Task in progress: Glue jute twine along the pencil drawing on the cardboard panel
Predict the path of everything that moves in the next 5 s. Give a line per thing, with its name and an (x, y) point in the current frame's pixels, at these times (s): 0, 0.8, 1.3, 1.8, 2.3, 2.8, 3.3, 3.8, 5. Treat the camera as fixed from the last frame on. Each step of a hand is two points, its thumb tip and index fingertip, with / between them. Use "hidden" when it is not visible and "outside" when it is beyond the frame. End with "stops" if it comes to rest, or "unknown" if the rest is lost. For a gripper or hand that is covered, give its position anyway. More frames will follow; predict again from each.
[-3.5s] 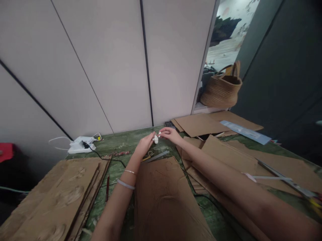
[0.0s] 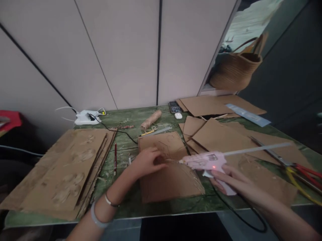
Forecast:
pink hot glue gun: hidden (165, 188) (164, 187) (163, 181) (164, 177) (166, 176) (168, 171) (171, 168) (179, 162)
jute twine strand: (172, 161) (157, 158) (157, 157) stops
left hand: (165, 163)/(163, 160) (152, 160)/(151, 162) (152, 161)/(150, 162) (152, 161)/(151, 162) (152, 161)/(151, 162) (153, 161)/(151, 162) stops

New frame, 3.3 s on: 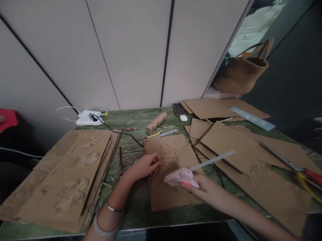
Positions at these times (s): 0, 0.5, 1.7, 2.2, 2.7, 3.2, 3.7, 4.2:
pink hot glue gun: (182, 177) (184, 174) (191, 167) (195, 165) (197, 166) (199, 167) (247, 140) (244, 144)
left hand: (162, 163)/(160, 165) (162, 163)/(160, 165) (162, 162)/(159, 165) (162, 162)/(159, 165) (162, 162)/(159, 165) (162, 162)/(159, 164) (164, 162)/(159, 163) (167, 163)/(167, 162)
right hand: (179, 182)/(185, 191) (181, 178)/(190, 190) (188, 171)/(201, 182) (193, 170)/(201, 178) (194, 170)/(205, 180) (198, 172)/(205, 177) (247, 134)/(246, 152) (226, 137)/(223, 139)

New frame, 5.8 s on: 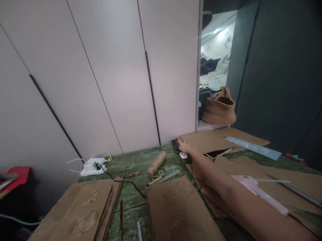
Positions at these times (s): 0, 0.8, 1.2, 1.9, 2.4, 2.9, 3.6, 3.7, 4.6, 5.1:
jute twine strand: (176, 203) (166, 233) outside outside outside outside outside outside outside (176, 240)
right hand: (175, 145)/(176, 141) (174, 235)/(166, 228) outside outside outside outside outside outside outside (179, 240)/outside

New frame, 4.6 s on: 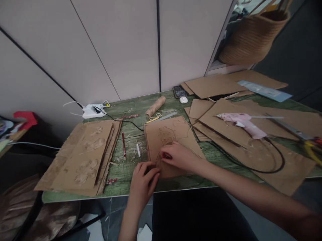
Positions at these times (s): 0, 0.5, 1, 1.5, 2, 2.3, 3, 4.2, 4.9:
pink hot glue gun: (242, 120) (242, 120) (242, 120) (242, 120) (242, 120) (242, 120) (242, 120) (239, 117) (222, 137)
jute twine strand: (160, 160) (163, 155) (162, 154) (168, 149) (169, 147) (169, 146) (174, 145) (187, 148) (184, 144)
left hand: (156, 173)/(160, 170) (158, 167)/(162, 163) (158, 166)/(162, 162) (160, 161)/(163, 158) (165, 160)/(167, 152) (165, 158)/(166, 151) (172, 156)/(171, 146) (181, 148)/(183, 147) (180, 142)/(178, 143)
right hand: (163, 158)/(164, 160) (166, 152)/(167, 154) (164, 152)/(166, 152) (173, 148)/(174, 149) (171, 146)/(173, 147) (173, 145)/(174, 145) (178, 145)/(179, 147) (242, 123)/(247, 125) (228, 148)/(225, 147)

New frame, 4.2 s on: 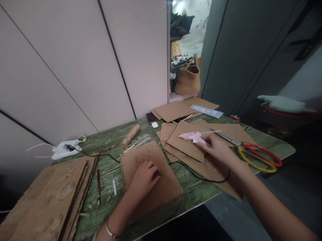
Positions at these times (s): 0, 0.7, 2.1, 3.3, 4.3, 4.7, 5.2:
pink hot glue gun: (194, 137) (181, 159) (170, 170) (168, 171) (169, 174) (169, 174) (177, 178)
jute twine strand: (162, 174) (157, 171) (156, 174) (154, 172) (155, 173) (156, 173) (157, 174)
left hand: (157, 175)/(159, 174) (153, 170)/(153, 171) stops
right hand: (197, 142)/(202, 142) (186, 170)/(187, 167) (177, 180)/(175, 178) (170, 179)/(173, 181) (170, 181)/(171, 182) (170, 180)/(178, 186) (177, 185)/(182, 189)

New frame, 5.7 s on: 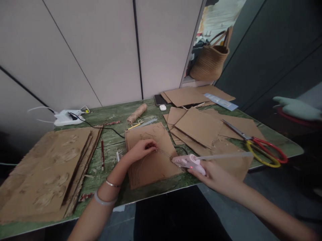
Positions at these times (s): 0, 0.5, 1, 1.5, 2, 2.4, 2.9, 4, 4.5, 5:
pink hot glue gun: (189, 162) (194, 167) (200, 172) (222, 127) stops
jute twine strand: (163, 153) (165, 154) (165, 154) (164, 153) (166, 152) (163, 151) (163, 151) (162, 152) (166, 155) (171, 159)
left hand: (157, 148)/(158, 150) (157, 148)/(157, 150) (157, 148)/(157, 150) (158, 147)/(159, 149) (161, 149)/(162, 150) (159, 148)/(161, 147) (154, 149)/(160, 150) (151, 154)/(158, 149) (163, 161)/(164, 153) (164, 166)/(166, 155)
right hand: (188, 167)/(192, 174) (194, 173)/(198, 180) (201, 180)/(213, 189) (218, 128)/(221, 140) unknown

